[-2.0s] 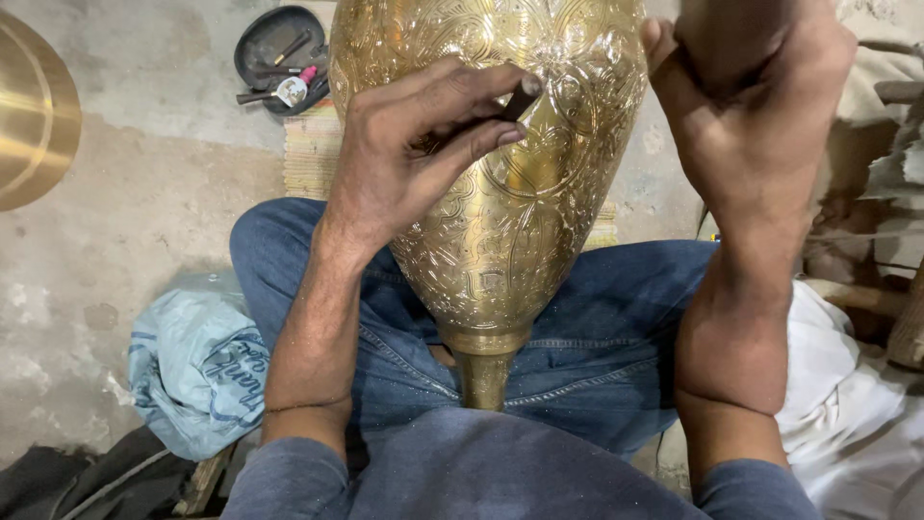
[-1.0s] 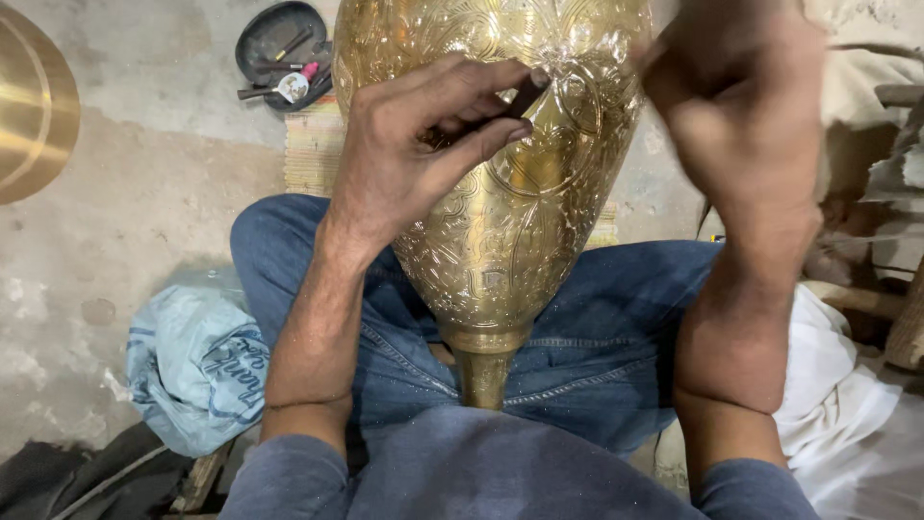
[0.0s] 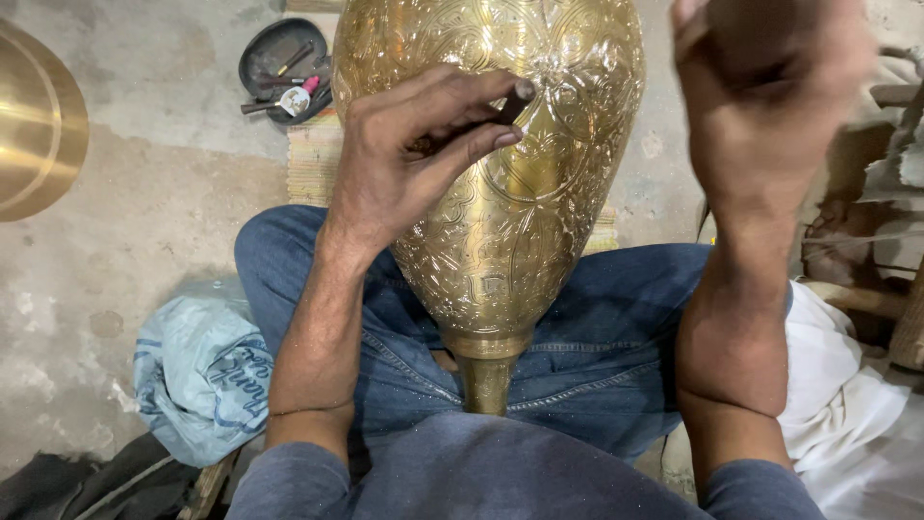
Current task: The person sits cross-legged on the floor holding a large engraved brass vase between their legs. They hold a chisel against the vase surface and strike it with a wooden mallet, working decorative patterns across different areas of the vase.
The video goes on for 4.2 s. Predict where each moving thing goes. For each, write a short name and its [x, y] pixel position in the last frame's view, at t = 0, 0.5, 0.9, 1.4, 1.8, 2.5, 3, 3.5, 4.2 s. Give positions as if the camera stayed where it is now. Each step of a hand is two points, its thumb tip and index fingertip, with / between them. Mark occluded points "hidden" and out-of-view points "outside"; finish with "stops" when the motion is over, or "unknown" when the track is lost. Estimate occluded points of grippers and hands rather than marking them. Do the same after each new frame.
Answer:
small dark metal chisel: [511, 108] [515, 108] [518, 105] [504, 74] [520, 92] [520, 105] [528, 91] stops
wooden block mallet: [751, 38] [609, 56] [720, 44] [657, 34] [703, 25] [621, 62] [722, 37] [725, 39] [668, 29]
left hand: [506, 138]/[509, 82] [513, 140]/[513, 92] [515, 137]/[515, 87] [506, 110]/[505, 61] [516, 123]/[520, 65] [522, 135]/[518, 78] [526, 125]/[527, 64] stops
right hand: [685, 42]/outside [639, 69]/[672, 41] [666, 64]/[676, 77] [660, 63]/[680, 19] [694, 23]/outside [657, 77]/[682, 60] [686, 89]/[684, 59] [683, 63]/[713, 54] [684, 72]/[714, 54]

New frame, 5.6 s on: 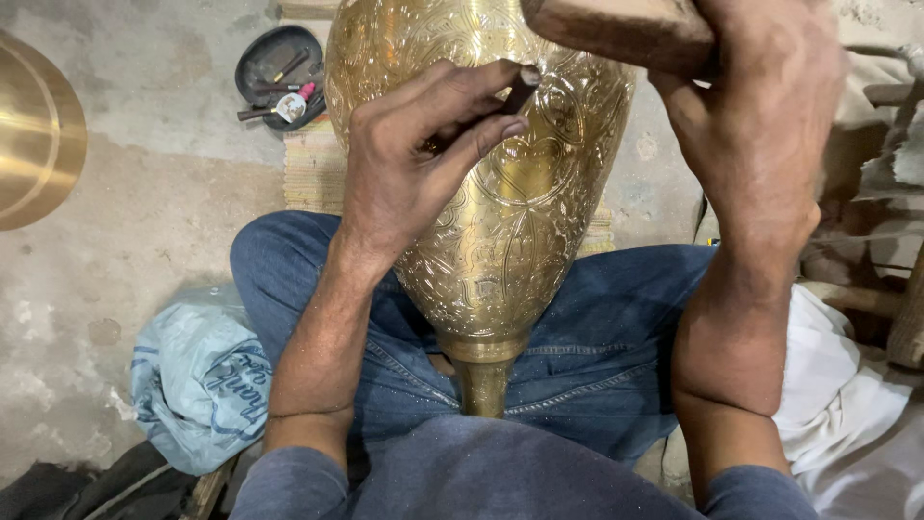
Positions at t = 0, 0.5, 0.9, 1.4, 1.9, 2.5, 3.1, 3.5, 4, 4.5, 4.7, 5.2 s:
wooden block mallet: [642, 32] [699, 14] [630, 51] [640, 41] [689, 14] [624, 42] [644, 28] [709, 44] [705, 44] [712, 46] [731, 43] [720, 42]
right hand: [675, 48]/[694, 18] [666, 61]/[713, 43] [682, 61]/[705, 15] [677, 56]/[699, 15] [670, 55]/[714, 50] [672, 61]/[716, 58] [695, 64]/[706, 56] [674, 69]/[713, 70] [689, 73]/[700, 52] [694, 76]/[702, 77] [692, 71]/[692, 70] [666, 66]/[696, 63]

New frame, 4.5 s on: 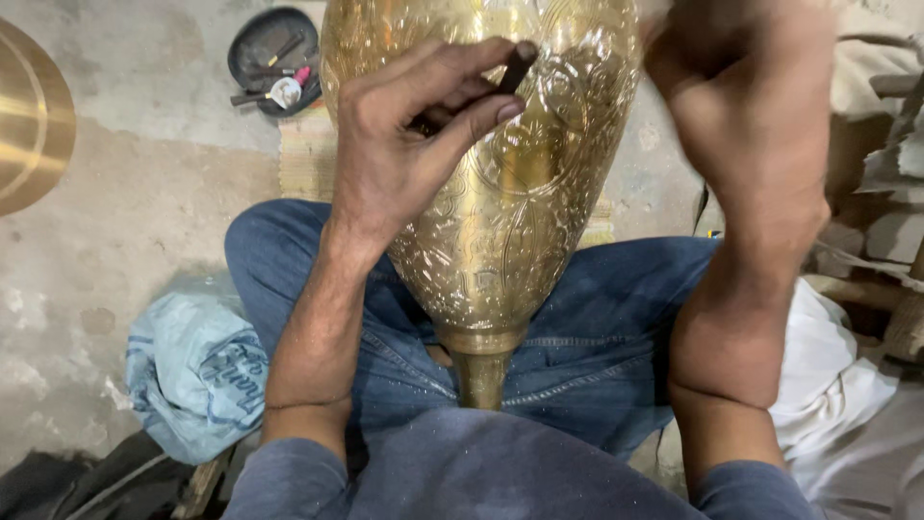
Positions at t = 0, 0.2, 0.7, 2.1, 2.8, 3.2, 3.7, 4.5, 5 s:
large engraved brass vase: [479, 166] [479, 166] [479, 166] [479, 166] [479, 166] [479, 166] [482, 152] [510, 156] [510, 156]
small dark metal chisel: [514, 74] [513, 76] [512, 78] [513, 81] [510, 85] [474, 65] outside [340, 33] [553, 90]
wooden block mallet: [707, 32] [725, 28] [715, 27] [633, 20] [699, 40] [662, 8] [672, 68] outside outside
left hand: [506, 107]/[502, 49] [506, 111]/[499, 54] [507, 112]/[499, 55] [510, 115]/[502, 65] [508, 121]/[505, 59] [479, 78]/[471, 35] outside [380, 15]/[373, 10] [553, 120]/[547, 67]
right hand: [688, 63]/[696, 63] [686, 57]/[686, 56] [661, 51]/[690, 49] [634, 50]/[679, 20] [650, 64]/[671, 7] [672, 39]/outside outside/[635, 5] outside [722, 13]/outside

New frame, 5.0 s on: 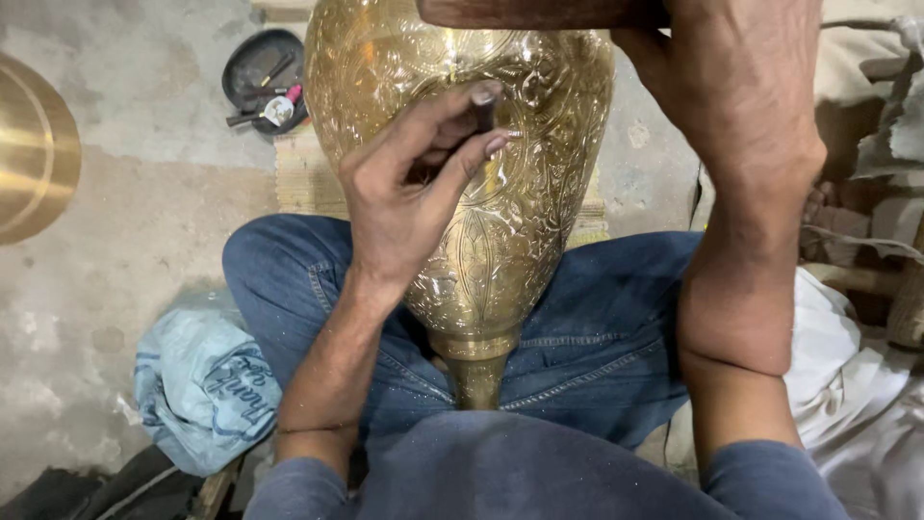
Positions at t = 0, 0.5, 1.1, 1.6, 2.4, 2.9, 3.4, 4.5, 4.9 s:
small dark metal chisel: [484, 116] [518, 118] [522, 109] [525, 115] [529, 109] [533, 117] [532, 113] [527, 110] [521, 118]
wooden block mallet: [570, 12] [605, 31] [751, 27] [597, 50] [605, 47] [611, 41] [603, 50] [615, 47] [600, 66]
left hand: [488, 142]/[476, 97] [519, 146]/[516, 94] [524, 141]/[521, 81] [521, 145]/[521, 90] [524, 144]/[522, 83] [524, 152]/[522, 93] [526, 143]/[523, 92] [528, 142]/[524, 92] [522, 145]/[513, 90]
right hand: [638, 37]/outside [637, 50]/outside [691, 53]/[719, 38] [636, 64]/[658, 21] [635, 50]/[652, 60] [649, 78]/[646, 40] [650, 76]/[652, 44] [687, 61]/[716, 38] [660, 76]/[689, 41]

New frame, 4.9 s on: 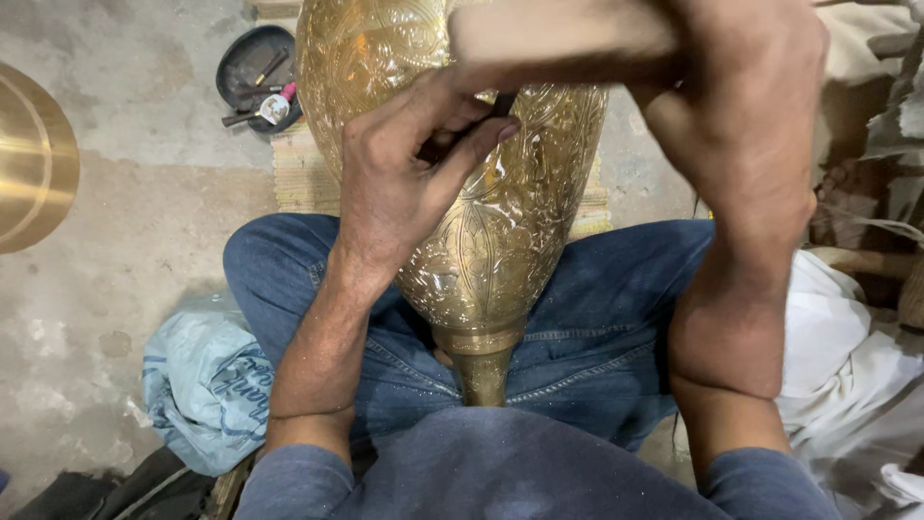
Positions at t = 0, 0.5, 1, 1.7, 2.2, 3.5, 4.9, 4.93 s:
small dark metal chisel: [502, 105] [505, 95] [507, 96] [508, 96] [512, 101] hidden [528, 105] [530, 105]
wooden block mallet: [585, 46] [660, 41] [664, 37] [590, 35] [566, 40] [539, 75] [594, 41] [585, 52]
left hand: [505, 134]/[493, 76] [506, 131]/[494, 77] [510, 135]/[498, 72] [507, 133]/[502, 74] [511, 132]/[503, 84] [505, 147]/[504, 105] [526, 136]/[518, 103] [526, 136]/[520, 98]
right hand: [649, 55]/[678, 15] [627, 61]/[658, 38] [646, 64]/[653, 42] [628, 41]/[651, 39] [628, 59]/[642, 46] [624, 75]/[625, 43] [628, 47]/[654, 25] [625, 47]/[653, 33]

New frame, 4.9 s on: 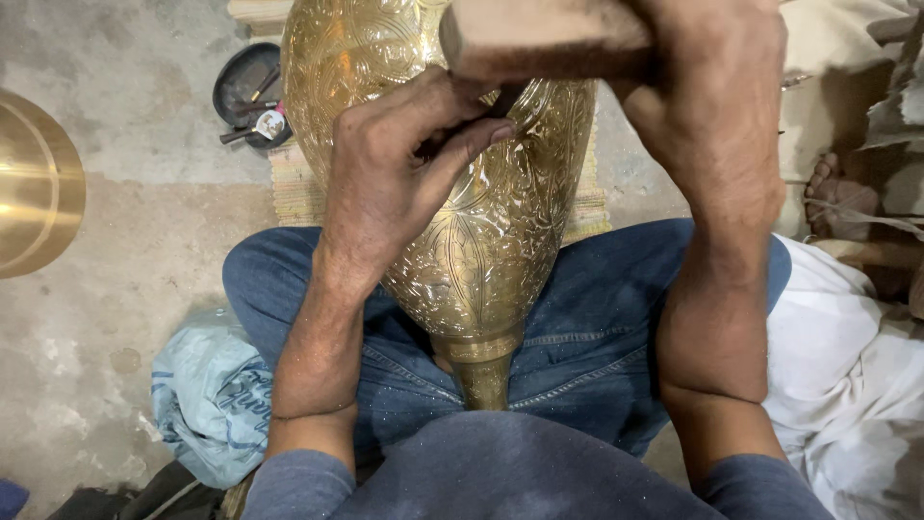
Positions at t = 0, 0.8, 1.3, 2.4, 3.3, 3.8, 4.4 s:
wooden block mallet: [563, 40] [564, 55] [569, 32] [670, 45] [589, 28] [703, 25] [572, 48]
left hand: [503, 135]/[493, 94] [508, 135]/[493, 107] [506, 130]/[500, 83] [511, 131]/[503, 84] [487, 126]/[480, 73] [494, 127]/[492, 74] [496, 132]/[485, 108]
right hand: [606, 32]/[635, 15] [613, 65]/[619, 17] [619, 52]/[643, 78] [626, 42]/[627, 54] [621, 53]/[657, 9] [650, 37]/[679, 15] [626, 57]/[649, 23]

